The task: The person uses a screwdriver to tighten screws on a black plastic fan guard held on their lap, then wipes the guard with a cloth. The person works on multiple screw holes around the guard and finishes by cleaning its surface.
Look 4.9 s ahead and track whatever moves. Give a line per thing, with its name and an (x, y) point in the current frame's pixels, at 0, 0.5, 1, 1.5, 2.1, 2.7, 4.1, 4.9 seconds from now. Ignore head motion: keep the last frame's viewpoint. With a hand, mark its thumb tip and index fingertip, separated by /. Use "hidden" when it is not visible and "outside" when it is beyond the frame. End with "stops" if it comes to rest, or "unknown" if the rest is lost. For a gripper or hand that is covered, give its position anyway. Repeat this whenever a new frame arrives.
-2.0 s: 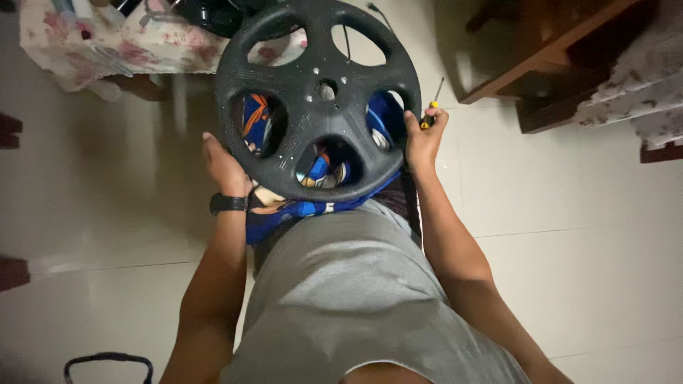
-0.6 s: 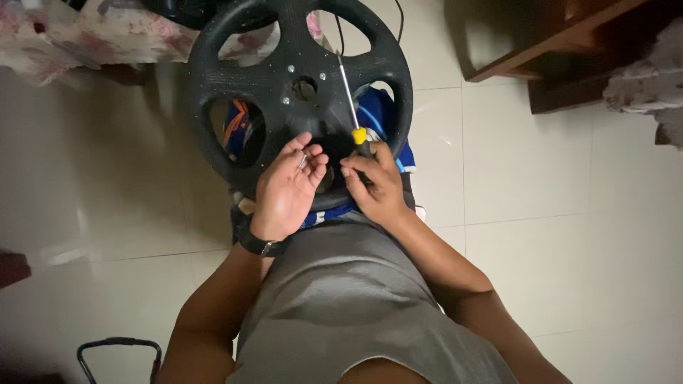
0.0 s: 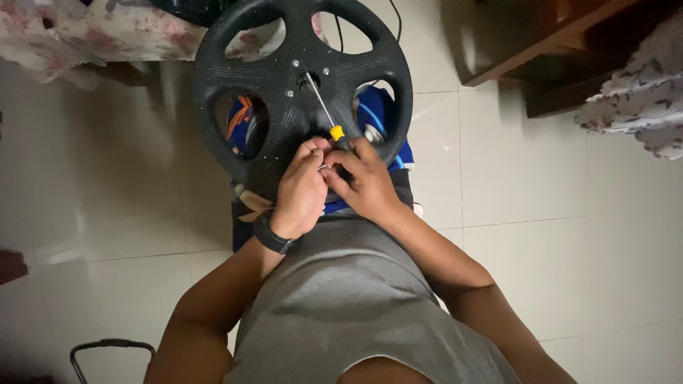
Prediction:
round black plastic fan base: (305, 87) (305, 87) (305, 87) (305, 87) (305, 87) (308, 86) (332, 105) (339, 106)
yellow and black screwdriver: (336, 132) (351, 74) (321, 67) (337, 119) (370, 108) (435, 99) (364, 88) (362, 85)
small silver screw: (322, 167) (332, 111) (325, 106) (319, 101) (319, 101) hidden hidden hidden
small silver nut: hidden hidden hidden hidden (353, 138) hidden (341, 122) (326, 117)
left hand: (316, 154)/(325, 148) (295, 141)/(302, 133) (283, 141)/(290, 131) (318, 146)/(327, 126) (345, 144)/(345, 115) (316, 134)/(326, 89) (313, 139)/(320, 122) (317, 147)/(322, 134)
right hand: (323, 177)/(328, 158) (337, 117)/(342, 105) (321, 106)/(321, 91) (328, 159)/(327, 139) (353, 145)/(358, 134) (409, 117)/(415, 117) (340, 129)/(347, 115) (329, 126)/(334, 111)

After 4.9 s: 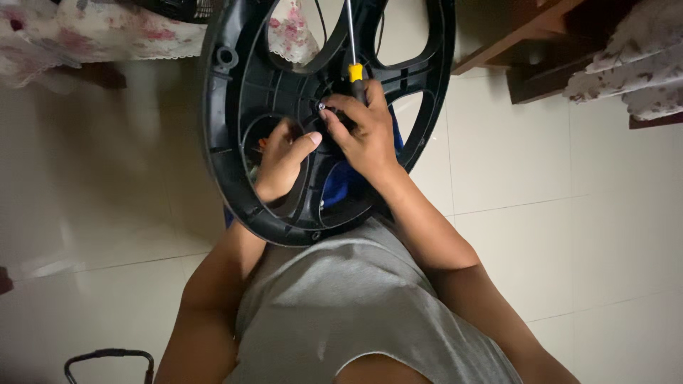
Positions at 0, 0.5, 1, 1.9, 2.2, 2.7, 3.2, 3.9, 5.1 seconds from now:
yellow and black screwdriver: (355, 73) (349, 77) (350, 80) (347, 82) (342, 83) stops

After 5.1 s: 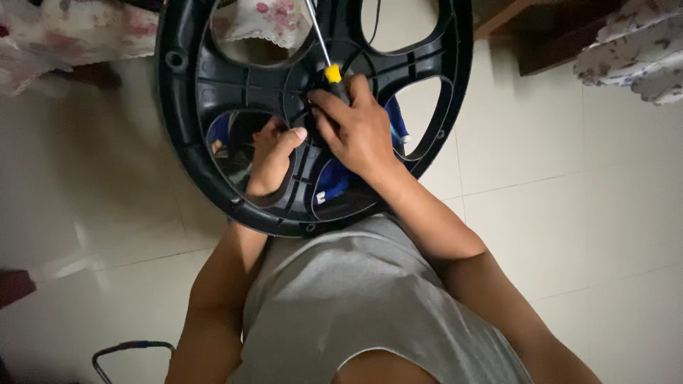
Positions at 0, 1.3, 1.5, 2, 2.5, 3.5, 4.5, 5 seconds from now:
round black plastic fan base: (324, 87) (325, 85) (324, 88) (326, 89) (330, 90) (332, 88) (340, 88) (337, 89)
yellow and black screwdriver: (333, 74) (329, 70) (331, 71) (331, 62) (338, 64) (346, 67) (355, 72) (348, 72)
left hand: (298, 133)/(306, 118) (303, 134)/(303, 128) (302, 136)/(304, 125) (306, 138)/(306, 128) (310, 139)/(305, 134) stops
right hand: (316, 114)/(312, 93) (317, 110)/(315, 95) (313, 112)/(316, 97) (310, 100)/(322, 94) (313, 105)/(324, 97) (318, 109)/(325, 91) (327, 110)/(328, 90) (325, 111)/(325, 96)

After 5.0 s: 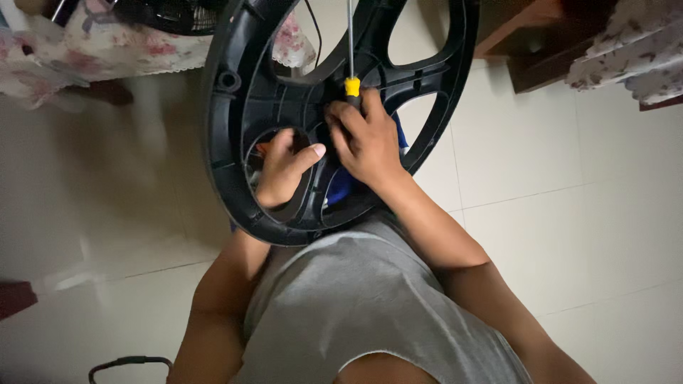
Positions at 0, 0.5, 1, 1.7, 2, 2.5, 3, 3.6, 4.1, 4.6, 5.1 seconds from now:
round black plastic fan base: (341, 102) (333, 102) (312, 101) (320, 104) (323, 105) (325, 103) (324, 101) (337, 108) (339, 107) (346, 111) (337, 106)
yellow and black screwdriver: (352, 86) (424, 89) (381, 125) (335, 81) (335, 80) (339, 76) (381, 84) (357, 77) (373, 99) (372, 89) (371, 101)
small silver nut: hidden (316, 103) (295, 104) hidden hidden hidden (309, 101) hidden hidden hidden hidden
left hand: (318, 151)/(314, 146) (309, 139)/(309, 121) (291, 141)/(300, 114) (305, 145)/(308, 129) (309, 148)/(314, 129) (311, 146)/(310, 135) (308, 140)/(306, 135) (321, 151)/(328, 148) (324, 150)/(328, 148) (331, 150)/(338, 133) (322, 149)/(330, 137)
right hand: (330, 122)/(331, 109) (391, 109)/(390, 102) (364, 150)/(359, 141) (315, 118)/(317, 107) (317, 119)/(318, 106) (317, 117)/(322, 106) (347, 111)/(349, 98) (326, 115)/(333, 105) (339, 126)/(341, 111) (336, 116)/(343, 109) (341, 129)/(338, 108)

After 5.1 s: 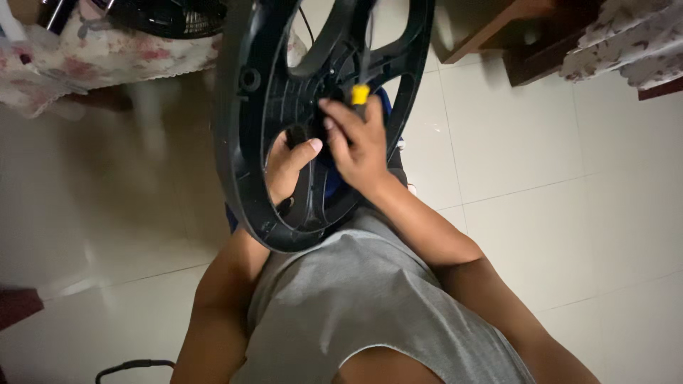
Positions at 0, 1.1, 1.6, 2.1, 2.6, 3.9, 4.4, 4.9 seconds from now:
round black plastic fan base: (328, 101) (331, 99) (331, 99) (331, 97) (255, 87) (236, 113) (166, 143) (154, 128)
yellow and black screwdriver: (360, 95) (354, 99) (351, 96) (352, 94) (424, 103) (394, 99) (375, 106) (343, 94)
small silver nut: hidden hidden (316, 103) (316, 102) (240, 96) (222, 126) (150, 162) (142, 149)
left hand: (314, 144)/(322, 133) (317, 142)/(321, 133) (317, 144)/(321, 134) (317, 144)/(321, 138) (248, 145)/(250, 141) (234, 172)/(239, 182) (180, 206)/(195, 206) (181, 193)/(181, 202)
right hand: (332, 124)/(327, 103) (322, 125)/(327, 97) (320, 125)/(326, 106) (323, 127)/(324, 107) (407, 129)/(402, 112) (376, 115)/(383, 114) (360, 125)/(362, 123) (328, 123)/(324, 116)

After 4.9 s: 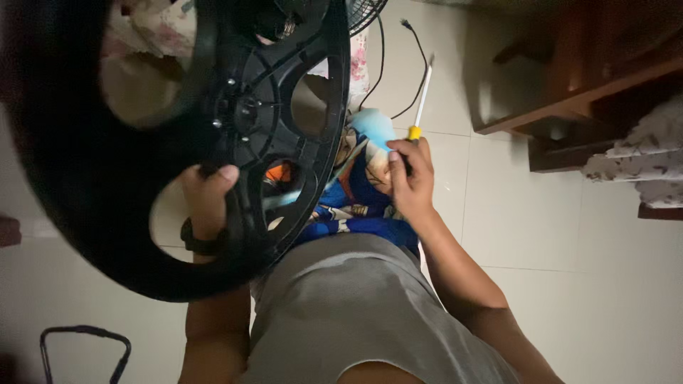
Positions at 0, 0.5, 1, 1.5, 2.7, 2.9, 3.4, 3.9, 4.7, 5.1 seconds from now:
round black plastic fan base: (235, 109) (357, 88) (368, 113) (380, 121) (324, 135) (286, 125) (281, 113) (306, 95) stops
yellow and black screwdriver: (414, 133) hidden hidden hidden (375, 103) (382, 117) (405, 161) (372, 148) (349, 104) (343, 99)
left hand: (236, 174)/(229, 182) (339, 161)/(297, 82) (372, 181)/(366, 109) (335, 230)/(344, 217) (282, 172)/(324, 153) (255, 164)/(285, 145) (265, 148)/(271, 141) (294, 115)/(293, 108) (287, 104)/(295, 105) (289, 105)/(295, 105)
right hand: (392, 154)/(389, 147) (356, 138)/(352, 108) (384, 136)/(379, 114) (363, 230)/(346, 211) (363, 157)/(362, 152) (377, 159)/(378, 150) (412, 183)/(420, 167) (389, 168)/(398, 151) (370, 106)/(379, 92) (360, 95)/(371, 81)

